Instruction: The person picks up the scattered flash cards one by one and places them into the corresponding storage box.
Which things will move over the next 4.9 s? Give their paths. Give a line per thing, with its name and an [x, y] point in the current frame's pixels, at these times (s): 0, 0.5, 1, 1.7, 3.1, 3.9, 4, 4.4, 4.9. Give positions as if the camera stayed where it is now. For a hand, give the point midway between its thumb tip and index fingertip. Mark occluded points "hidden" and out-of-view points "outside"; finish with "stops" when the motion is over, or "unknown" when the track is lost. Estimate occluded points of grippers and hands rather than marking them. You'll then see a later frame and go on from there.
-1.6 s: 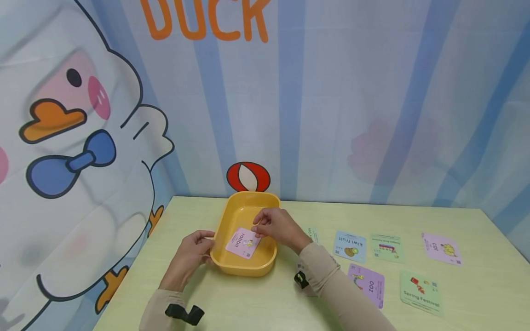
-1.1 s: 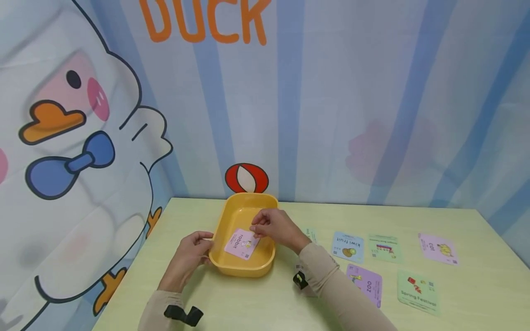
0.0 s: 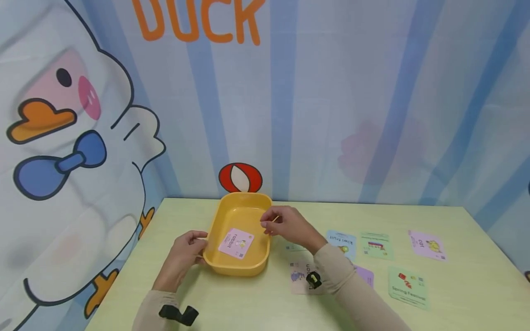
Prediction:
right hand: [261, 220] [273, 220] [289, 221] [314, 219] [368, 223] [388, 228] [391, 229] [400, 229] [405, 229]

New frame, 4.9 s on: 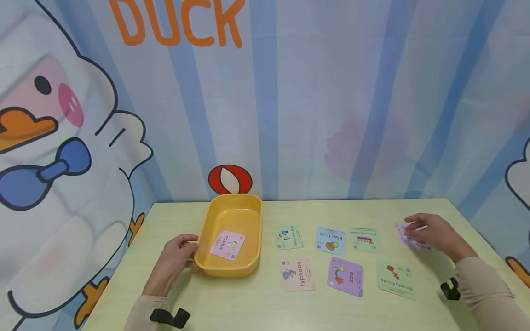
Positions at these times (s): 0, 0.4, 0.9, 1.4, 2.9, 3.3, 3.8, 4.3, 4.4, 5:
right hand: [393, 223] [396, 223] [396, 224] [397, 226] [400, 227] stops

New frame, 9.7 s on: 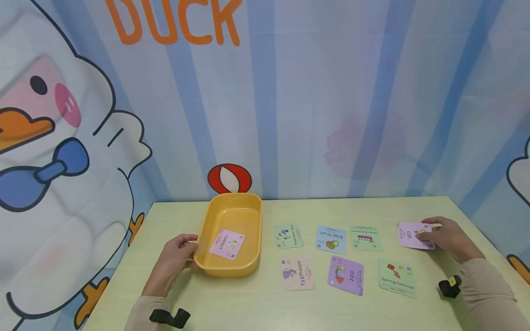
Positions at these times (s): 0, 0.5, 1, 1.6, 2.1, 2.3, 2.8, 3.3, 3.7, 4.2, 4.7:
pink cat flash card: [416, 235] [415, 235] [415, 234] [414, 233] [413, 231] [411, 230] [407, 229] [402, 225] [397, 224] [388, 221] [377, 218]
right hand: [407, 224] [407, 222] [407, 221] [407, 220] [406, 219] [405, 218] [400, 216] [394, 213] [389, 211] [380, 208] [370, 205]

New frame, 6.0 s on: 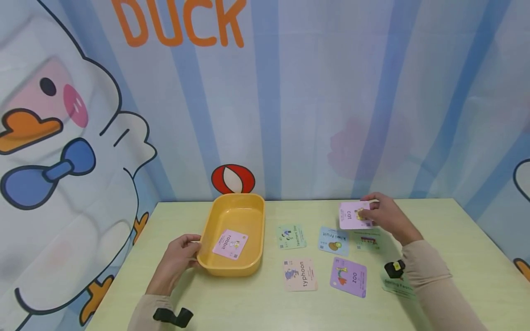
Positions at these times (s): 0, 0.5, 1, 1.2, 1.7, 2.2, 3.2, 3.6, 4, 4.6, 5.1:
pink cat flash card: [356, 215] [349, 215] [347, 216] [345, 216] [341, 218] [335, 218] [320, 218] [313, 217] [305, 218] [291, 219] [274, 223]
right hand: [351, 203] [345, 203] [343, 204] [341, 203] [337, 204] [332, 205] [319, 205] [313, 204] [306, 204] [293, 205] [277, 208]

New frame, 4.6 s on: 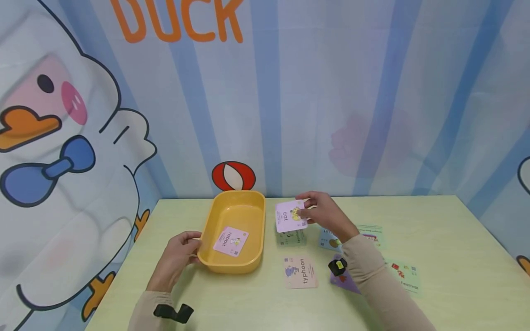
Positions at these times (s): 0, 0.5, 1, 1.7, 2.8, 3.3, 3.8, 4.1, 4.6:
pink cat flash card: [291, 216] [274, 220] [261, 221] [244, 228] [242, 231] stops
right hand: [293, 202] [277, 206] [266, 207] [251, 214] [250, 216] [251, 217] [251, 218] stops

